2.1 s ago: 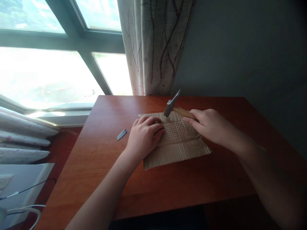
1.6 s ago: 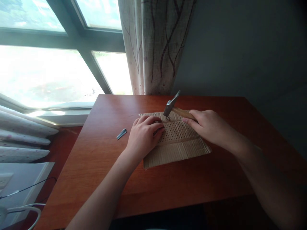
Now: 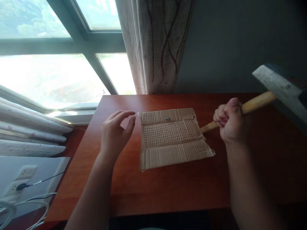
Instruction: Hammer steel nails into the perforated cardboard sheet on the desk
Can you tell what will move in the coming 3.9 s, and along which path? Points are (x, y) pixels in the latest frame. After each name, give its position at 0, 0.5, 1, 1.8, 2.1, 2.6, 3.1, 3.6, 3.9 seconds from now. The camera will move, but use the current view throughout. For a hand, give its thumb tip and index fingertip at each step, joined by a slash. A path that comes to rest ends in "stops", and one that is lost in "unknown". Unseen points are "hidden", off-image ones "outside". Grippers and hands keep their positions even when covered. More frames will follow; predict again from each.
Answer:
hammer with wooden handle: (256, 103) (259, 109) (261, 110) (263, 111) (263, 110) (262, 110) (265, 110) (262, 111) (262, 111)
steel nail: hidden hidden hidden hidden (125, 132) (139, 118) (163, 115) stops
left hand: (135, 119)/(136, 117) (125, 133)/(124, 135) (126, 133)/(124, 135) (126, 134)/(125, 136) (127, 135)/(124, 138) (140, 121)/(137, 118) (163, 115)/(163, 114) stops
right hand: (232, 99)/(232, 119) (232, 103)/(231, 124) (234, 104)/(234, 124) stops

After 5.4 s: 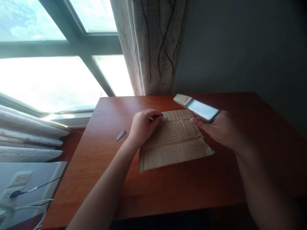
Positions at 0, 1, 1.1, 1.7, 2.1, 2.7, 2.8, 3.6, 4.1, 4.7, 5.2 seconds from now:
hammer with wooden handle: hidden (178, 108) (179, 108) (183, 108) (182, 105) (181, 107) (178, 111) (176, 113) (226, 89) (239, 94) (234, 97)
left hand: (160, 118)/(162, 118) (160, 118)/(163, 118) (160, 118)/(163, 119) (159, 129)/(161, 122) (160, 131)/(163, 126) (160, 132)/(163, 128) (160, 132)/(164, 128) (159, 132)/(164, 127) (159, 132)/(163, 128) (158, 132)/(163, 127) (147, 123)/(151, 117)

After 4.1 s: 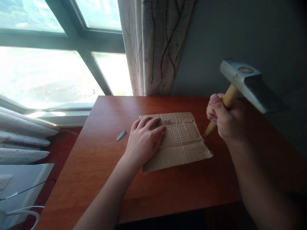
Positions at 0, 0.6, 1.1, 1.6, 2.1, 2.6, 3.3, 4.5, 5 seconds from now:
hammer with wooden handle: (231, 95) (243, 99) (236, 102) (241, 106) (248, 109) (252, 111) (249, 112) stops
steel nail: hidden hidden hidden hidden hidden (124, 135) (159, 111) (166, 118) (165, 118)
left hand: (163, 133)/(166, 129) (162, 133)/(166, 128) (152, 124)/(156, 118) (140, 119)/(137, 117) (124, 136)/(123, 136) (125, 137)/(122, 140) (158, 116)/(155, 110) (163, 119)/(162, 118) (163, 119)/(163, 119)
right hand: (210, 98)/(216, 112) (217, 97)/(216, 106) (217, 99)/(214, 110) (221, 104)/(216, 116) (227, 106)/(222, 119) (229, 107)/(225, 120) (225, 108)/(222, 121) stops

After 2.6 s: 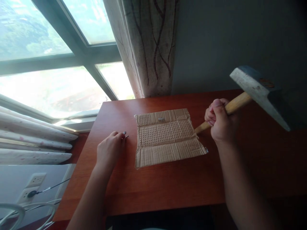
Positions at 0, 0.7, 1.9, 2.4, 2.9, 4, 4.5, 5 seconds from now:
hammer with wooden handle: (238, 102) (235, 104) (235, 105) (233, 105) (186, 110) (172, 107) (174, 110) (173, 110)
steel nail: (123, 135) (145, 111) (156, 117) (156, 117) (156, 118) (157, 118) stops
left hand: (124, 137)/(123, 140) (146, 116)/(144, 111) (156, 118)/(155, 118) (156, 119)/(156, 118) (155, 119)/(157, 118) (155, 119)/(158, 118) (154, 121)/(157, 117) (158, 133)/(156, 125)
right hand: (214, 100)/(214, 114) (210, 103)/(211, 115) (210, 103)/(211, 116) (209, 103)/(210, 117) (180, 117)/(185, 116) (174, 115)/(179, 118) (177, 117)/(184, 122) (176, 117)/(182, 122)

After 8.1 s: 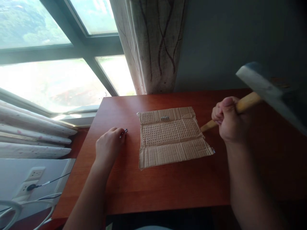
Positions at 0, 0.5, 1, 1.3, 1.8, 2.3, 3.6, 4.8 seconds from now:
hammer with wooden handle: (249, 102) (268, 98) (268, 99) (269, 99) (268, 99) (268, 99) hidden (174, 104)
steel nail: (123, 133) (125, 130) (156, 113) (159, 116) stops
left hand: (125, 133)/(124, 135) (126, 131)/(124, 131) (156, 116)/(155, 114) (158, 117)/(158, 116) (158, 116)/(157, 116) (158, 116)/(158, 116) (158, 117)/(159, 116) (157, 117)/(160, 117)
right hand: (225, 98)/(224, 115) (250, 92)/(236, 111) (246, 94)/(236, 112) stops

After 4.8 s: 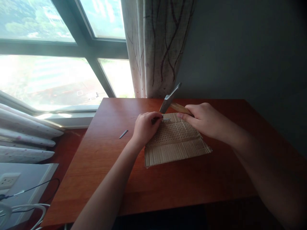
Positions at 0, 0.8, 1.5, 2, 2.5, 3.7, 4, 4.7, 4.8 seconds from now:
hammer with wooden handle: (179, 108) (183, 113) (178, 111) (175, 115) hidden hidden (231, 113) (245, 112) (245, 112)
left hand: (160, 119)/(163, 119) (161, 129)/(161, 121) (161, 130)/(160, 121) (161, 130)/(160, 121) (161, 129)/(160, 120) (126, 133)/(125, 134) (127, 132)/(125, 134) stops
right hand: (177, 115)/(190, 122) (181, 119)/(194, 126) (174, 118)/(186, 125) (173, 120)/(182, 127) unknown

